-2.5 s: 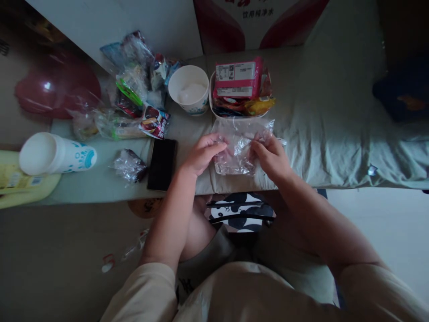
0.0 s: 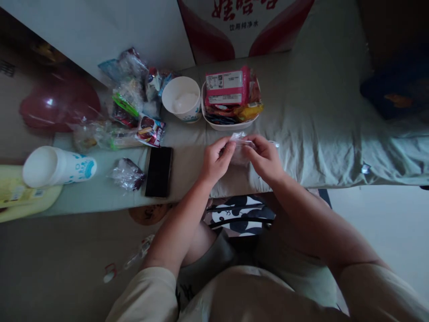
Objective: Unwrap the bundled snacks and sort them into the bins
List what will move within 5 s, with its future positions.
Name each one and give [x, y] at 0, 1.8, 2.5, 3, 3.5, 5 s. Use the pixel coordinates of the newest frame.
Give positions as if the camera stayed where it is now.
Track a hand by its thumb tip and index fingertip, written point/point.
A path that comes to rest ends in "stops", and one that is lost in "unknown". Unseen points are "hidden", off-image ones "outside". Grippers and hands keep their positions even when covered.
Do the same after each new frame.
white bin of snacks: [231, 98] [231, 98] [238, 98] [332, 65] outside hidden
translucent red bowl: [59, 103] [59, 103] [59, 103] [59, 103] [59, 103] [45, 108]
left hand: [237, 142]/[240, 144] [194, 89]/[189, 87] [230, 125]/[235, 95] [303, 79]/[311, 47] [292, 83]/[286, 78] [75, 125]/[78, 123]
right hand: [241, 147]/[242, 144] [233, 147]/[228, 153] [251, 124]/[249, 120] [316, 88]/[316, 90] [309, 21]/[316, 3] [206, 185]/[203, 183]

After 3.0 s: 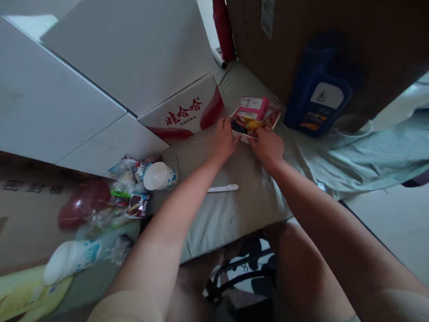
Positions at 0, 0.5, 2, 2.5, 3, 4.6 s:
white bin of snacks: [255, 120] [240, 81] hidden [239, 84] stops
translucent red bowl: [84, 203] [84, 203] [80, 211] [12, 204] [208, 140] [201, 149]
red and brown wafer packet: [138, 206] [138, 206] [138, 206] [138, 206] [138, 206] [194, 209]
clear plastic wrap: [138, 206] [138, 206] [138, 206] [138, 206] [138, 206] [195, 206]
left hand: [238, 136]/[232, 119] [236, 137]/[233, 134] [95, 217]/[98, 214] [30, 239]/[36, 236] [209, 168]/[208, 166] [187, 202]/[199, 205]
right hand: [249, 139]/[253, 138] [232, 101]/[232, 91] [187, 246]/[185, 244] [194, 227]/[191, 224] [211, 214]/[210, 206] unknown

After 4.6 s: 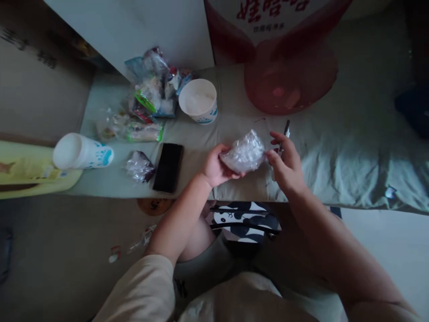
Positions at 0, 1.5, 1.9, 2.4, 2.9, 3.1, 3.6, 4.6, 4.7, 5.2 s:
red and brown wafer packet: [243, 155] [226, 134] [243, 148] [237, 149] [246, 150] [247, 151] [245, 150] [257, 161] [268, 155] [265, 149]
clear plastic wrap: [245, 152] [227, 133] [245, 148] [235, 147] [242, 149] [243, 150] [242, 149] [236, 157] [233, 157] [203, 148]
white utility knife: hidden [269, 148] [291, 143] stops
left hand: [232, 144]/[245, 153] [221, 134]/[216, 126] [244, 156]/[238, 141] [205, 128]/[203, 137] [224, 142]/[218, 130] [227, 141]/[224, 136] [219, 141]/[219, 141] [217, 136]/[218, 155] [208, 135]/[208, 150] [155, 126]/[164, 149]

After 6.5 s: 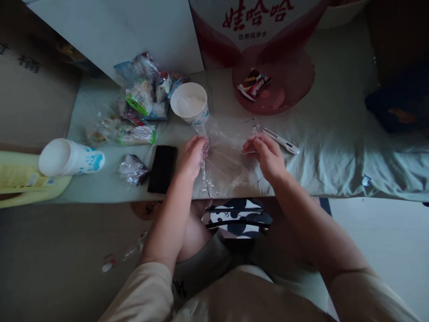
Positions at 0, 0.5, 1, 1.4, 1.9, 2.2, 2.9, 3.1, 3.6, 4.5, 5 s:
clear plastic wrap: [227, 157] [229, 144] [219, 140] [225, 145] [213, 162] [207, 161] [235, 150] [229, 150] [233, 154] [236, 160] [231, 153]
left hand: [210, 133]/[203, 142] [192, 123]/[196, 134] [167, 123]/[176, 130] [193, 125]/[193, 134] [177, 126]/[187, 140] [162, 127]/[176, 142] [195, 131]/[191, 125] [188, 131]/[189, 129] [198, 141]/[196, 144] [200, 133]/[194, 139] [189, 128]/[189, 137]
right hand: [251, 137]/[249, 144] [264, 130]/[259, 133] [252, 139]/[255, 139] [269, 128]/[257, 127] [249, 143]/[248, 130] [238, 156]/[235, 137] [273, 135]/[270, 132] [262, 149]/[262, 139] [275, 137]/[276, 141] [270, 136]/[272, 134] [270, 142]/[273, 130]

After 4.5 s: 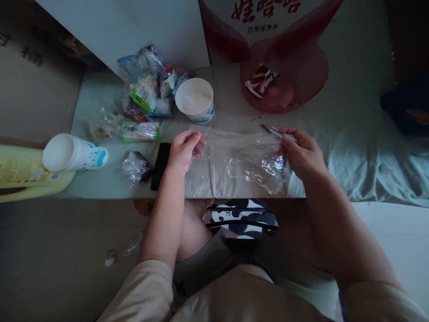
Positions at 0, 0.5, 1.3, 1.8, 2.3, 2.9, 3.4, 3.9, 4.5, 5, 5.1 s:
clear plastic wrap: [241, 159] [237, 153] [243, 153] [242, 152] [248, 154] [240, 148] [245, 152] [229, 165] [214, 168] [257, 132] [261, 132]
left hand: [205, 131]/[198, 137] [193, 125]/[194, 135] [202, 138]/[189, 123] [203, 132]/[194, 133] [194, 125]/[197, 132] [184, 122]/[190, 127] [202, 134]/[195, 123] [195, 134]/[187, 128] [198, 120]/[198, 143] [226, 129]/[235, 129] [242, 142]/[242, 137]
right hand: [279, 135]/[279, 133] [279, 141]/[282, 129] [287, 140]/[290, 136] [286, 136]/[293, 139] [295, 131]/[287, 138] [299, 130]/[294, 130] [292, 134]/[294, 126] [311, 189]/[260, 185] [221, 185]/[221, 152] [256, 146]/[255, 147] [262, 144]/[258, 144]

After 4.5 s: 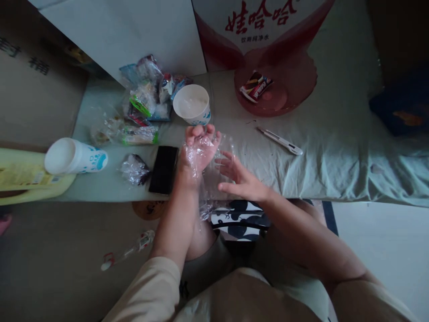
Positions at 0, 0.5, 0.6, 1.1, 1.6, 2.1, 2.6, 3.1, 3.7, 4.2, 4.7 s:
clear plastic wrap: [209, 170] [250, 135] [255, 135] [240, 153] [241, 163] [235, 152] [237, 156] [239, 144] [238, 152] [238, 168] [238, 156]
left hand: [194, 124]/[194, 146] [220, 132]/[230, 132] [236, 145]/[236, 139] [236, 147]/[235, 147] [224, 139]/[228, 148] [223, 139]/[211, 129] [228, 150]/[225, 131] [230, 140]/[226, 138] [217, 144]/[220, 143] [226, 164]/[236, 149] [217, 143]/[218, 140]
right hand: [216, 186]/[217, 154] [250, 148]/[249, 149] [255, 146]/[252, 146] [254, 151]/[249, 154] [257, 147]/[257, 155] [265, 143]/[262, 140] [248, 151]/[256, 133] [248, 149]/[258, 149] [273, 138]/[259, 156] [240, 173]/[239, 164] [239, 167]/[245, 172]

